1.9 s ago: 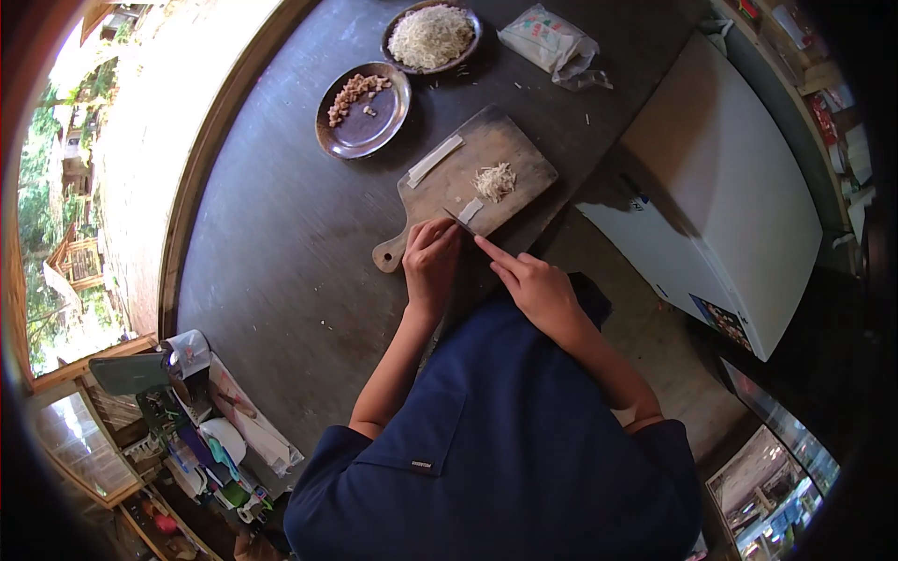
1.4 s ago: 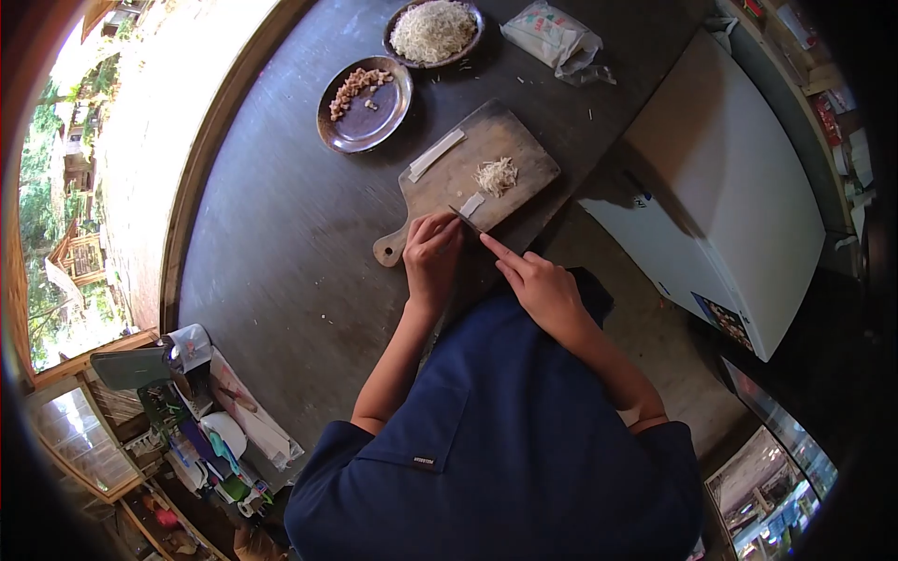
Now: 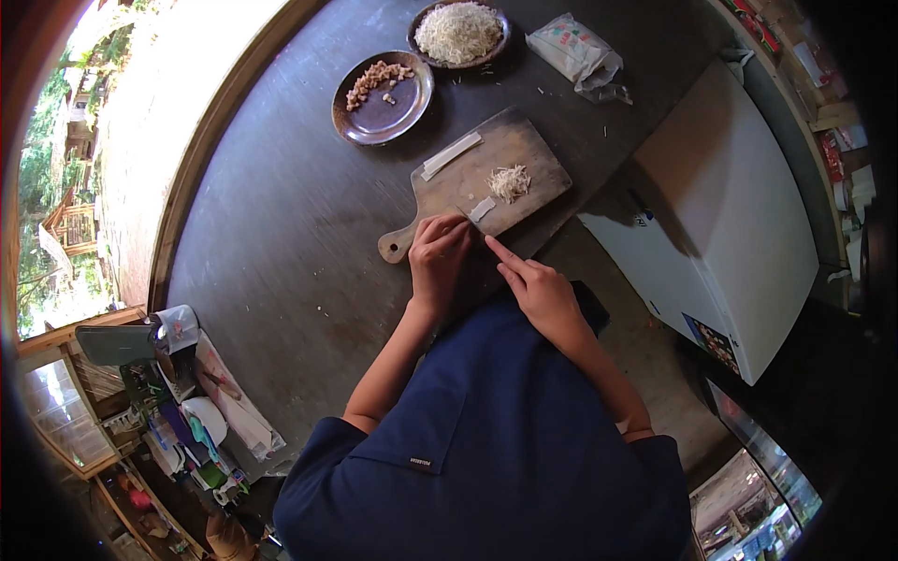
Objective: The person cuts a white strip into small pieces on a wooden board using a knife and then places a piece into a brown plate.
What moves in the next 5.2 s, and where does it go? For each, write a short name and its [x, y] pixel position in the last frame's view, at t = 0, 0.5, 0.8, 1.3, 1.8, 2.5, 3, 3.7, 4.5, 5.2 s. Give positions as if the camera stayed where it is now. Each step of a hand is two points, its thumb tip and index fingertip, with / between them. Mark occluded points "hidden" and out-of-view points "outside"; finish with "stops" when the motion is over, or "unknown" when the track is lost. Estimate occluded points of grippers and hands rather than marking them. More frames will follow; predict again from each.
small kitchen knife: [478, 230] [481, 230] [483, 233] [483, 233] [483, 233] [493, 229] [494, 226] [511, 219] stops
long white strip: [450, 153] [450, 153] [450, 153] [450, 153] [450, 153] [450, 153] [456, 148] [456, 172] [476, 207] [476, 208]
left hand: [466, 236]/[466, 224] [466, 234]/[465, 223] [467, 233]/[466, 222] [465, 231]/[464, 221] [465, 232]/[464, 220] [429, 202]/[425, 187] [450, 159]/[446, 149] [447, 187]/[445, 180] [474, 225]/[486, 200] [481, 225]/[487, 200]
right hand: [497, 268]/[486, 234] [499, 266]/[489, 232] [503, 270]/[493, 236] [504, 270]/[495, 238] [502, 269]/[494, 237] [516, 258]/[504, 231] [515, 263]/[507, 232] [527, 256]/[521, 224] [528, 258]/[517, 226] [526, 264]/[515, 230]

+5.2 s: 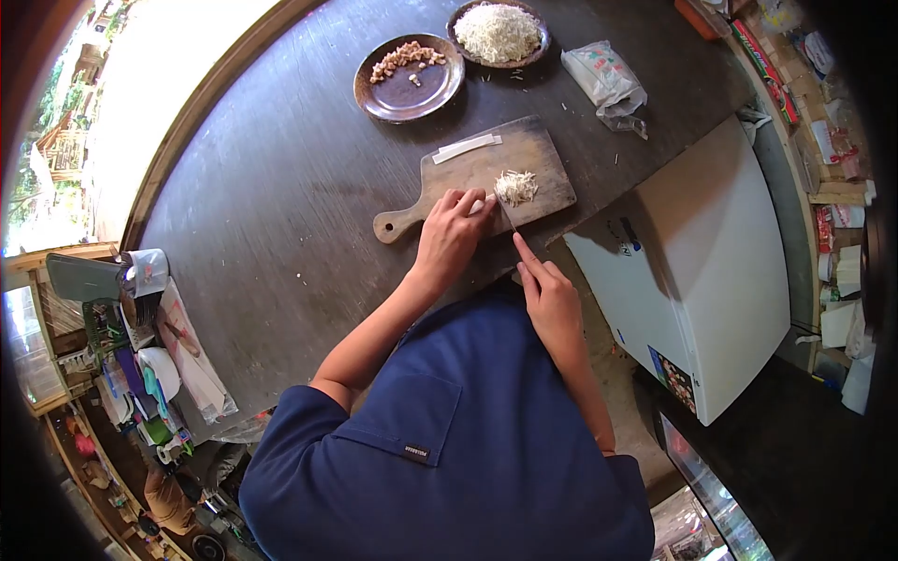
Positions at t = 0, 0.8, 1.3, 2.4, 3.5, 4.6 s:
small kitchen knife: [512, 227] [502, 211] [506, 223] [501, 213] [503, 218] [501, 226]
right hand: [519, 268]/[515, 233] [509, 252]/[507, 217] [513, 265]/[511, 231] [509, 249]/[505, 214] [509, 259]/[507, 224] [508, 269]/[507, 233]

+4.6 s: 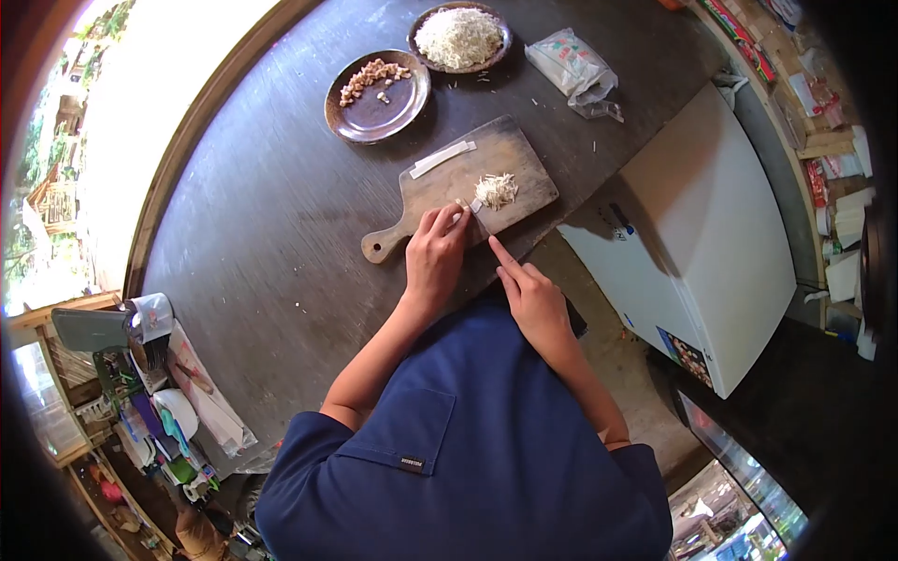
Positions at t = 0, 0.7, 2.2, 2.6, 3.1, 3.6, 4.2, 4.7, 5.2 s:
small kitchen knife: [485, 231] [482, 225] [478, 225] [478, 225] [473, 217] [475, 225] [470, 218] [472, 223] [476, 231]

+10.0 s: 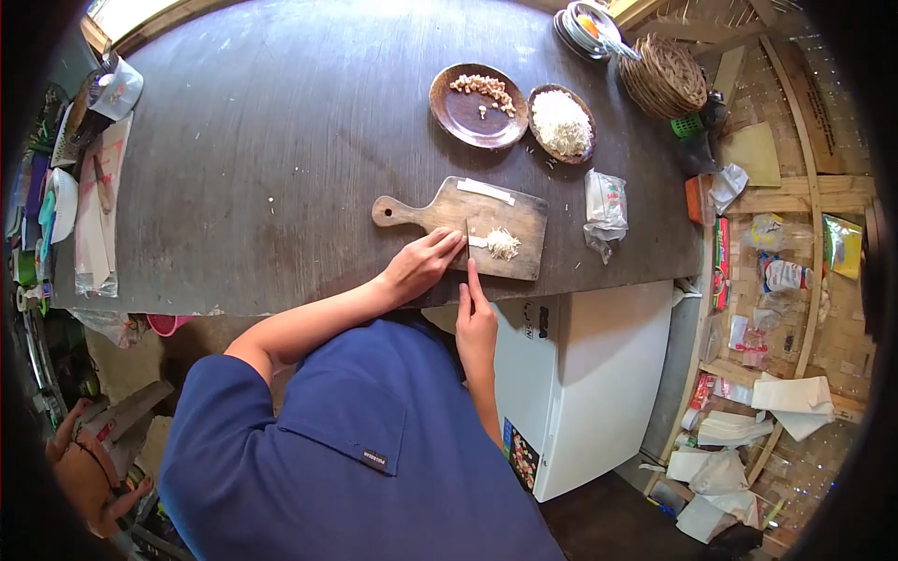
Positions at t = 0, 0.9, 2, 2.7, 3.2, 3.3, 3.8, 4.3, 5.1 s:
small kitchen knife: [469, 251] [466, 269] [464, 263] [464, 260] [464, 265] [464, 254] [464, 254] [461, 265] [460, 264]
right hand: [463, 288]/[471, 261] [457, 306]/[469, 278] [455, 295]/[468, 269] [454, 293]/[465, 266] [454, 297]/[467, 271] [456, 288]/[467, 263] [455, 287]/[467, 261] [450, 297]/[462, 271] [452, 295]/[464, 269]

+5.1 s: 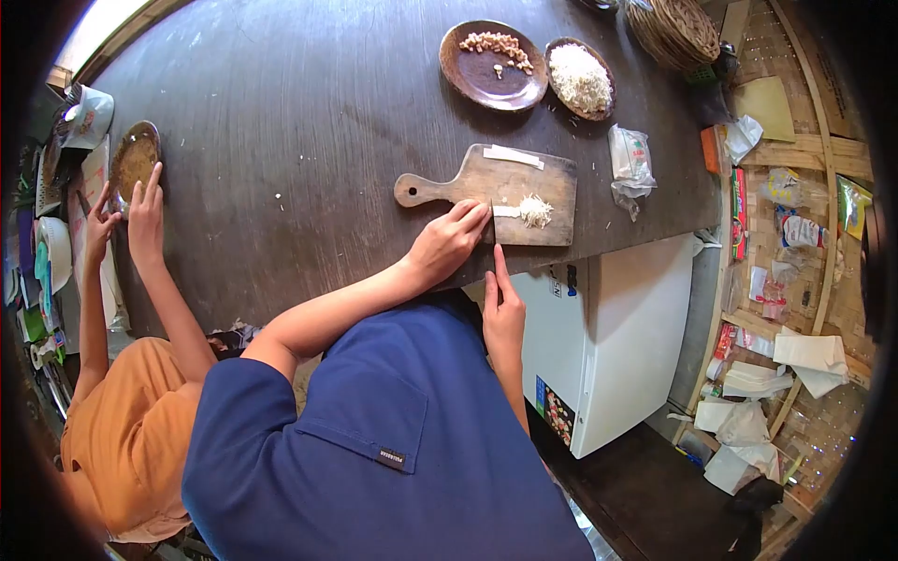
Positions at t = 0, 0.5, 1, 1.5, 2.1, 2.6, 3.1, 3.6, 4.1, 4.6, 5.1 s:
left hand: [476, 236]/[487, 209] [475, 235]/[485, 210] [468, 237]/[480, 208] [464, 240]/[479, 208] stops
right hand: [490, 272]/[501, 243] [488, 266]/[496, 239] [485, 275]/[494, 247] [485, 278]/[497, 250] [484, 283]/[495, 252] [484, 273]/[493, 244] [484, 271]/[491, 243] [484, 288]/[492, 262] [481, 269]/[488, 243] stops

